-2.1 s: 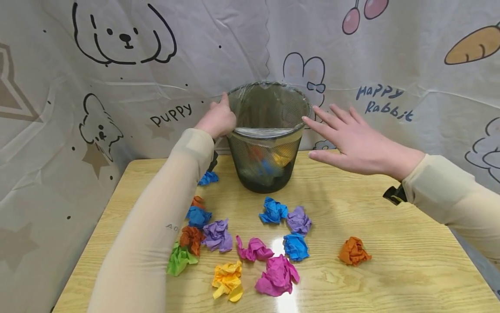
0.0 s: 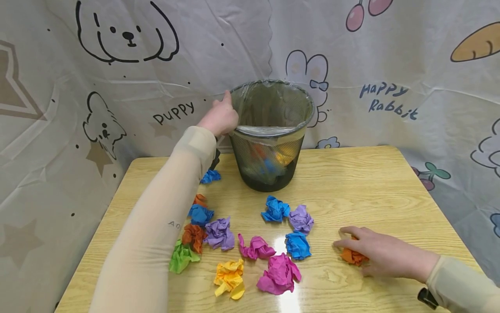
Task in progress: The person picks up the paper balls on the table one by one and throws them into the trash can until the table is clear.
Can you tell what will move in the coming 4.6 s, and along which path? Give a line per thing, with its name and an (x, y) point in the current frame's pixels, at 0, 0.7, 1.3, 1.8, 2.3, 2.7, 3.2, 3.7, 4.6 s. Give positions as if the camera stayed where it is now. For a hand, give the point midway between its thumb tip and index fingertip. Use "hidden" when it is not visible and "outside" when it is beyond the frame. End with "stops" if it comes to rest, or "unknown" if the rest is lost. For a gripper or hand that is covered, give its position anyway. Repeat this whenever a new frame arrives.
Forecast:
orange paper ball: (353, 256) (351, 256) (348, 241) (345, 214) (346, 165) (346, 128) (329, 99) (304, 90) (272, 103)
right hand: (337, 253) (335, 254) (333, 238) (332, 211) (334, 166) (334, 129) (315, 102) (294, 92) (264, 107)

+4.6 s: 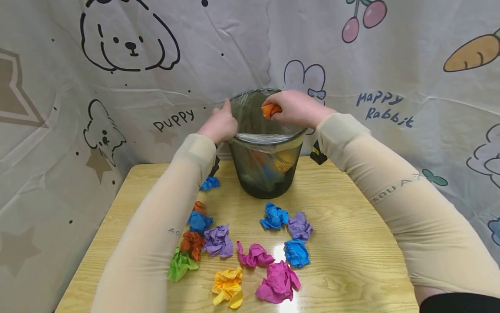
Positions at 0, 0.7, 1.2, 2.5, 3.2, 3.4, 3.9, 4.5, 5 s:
purple paper ball: (300, 226) (300, 226) (300, 226) (300, 226) (300, 226) (300, 226) (300, 226) (305, 231) (309, 232)
right hand: (263, 114) (257, 107) (256, 104) unknown

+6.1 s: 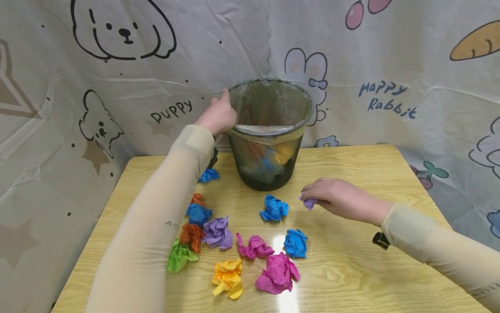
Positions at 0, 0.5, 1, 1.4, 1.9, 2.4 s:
purple paper ball: (309, 203) (318, 162) (328, 125) (323, 104) (299, 93) hidden
right hand: (300, 200) (309, 163) (320, 127) (312, 107) (291, 95) unknown

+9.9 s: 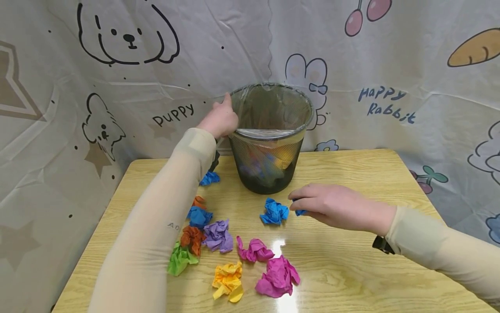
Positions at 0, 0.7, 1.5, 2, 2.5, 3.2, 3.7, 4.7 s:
blue paper ball: (301, 210) (308, 159) (300, 103) (288, 101) (279, 105) hidden hidden hidden
right hand: (290, 210) (295, 160) (284, 108) (274, 106) (268, 109) (262, 109) (260, 106) (270, 131)

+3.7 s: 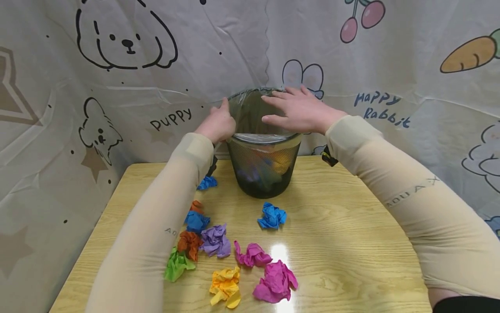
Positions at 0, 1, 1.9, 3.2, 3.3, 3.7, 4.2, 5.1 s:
blue paper ball: (272, 217) (272, 217) (272, 217) hidden hidden (273, 216) (275, 226) (285, 217)
right hand: (257, 110) (267, 135) unknown

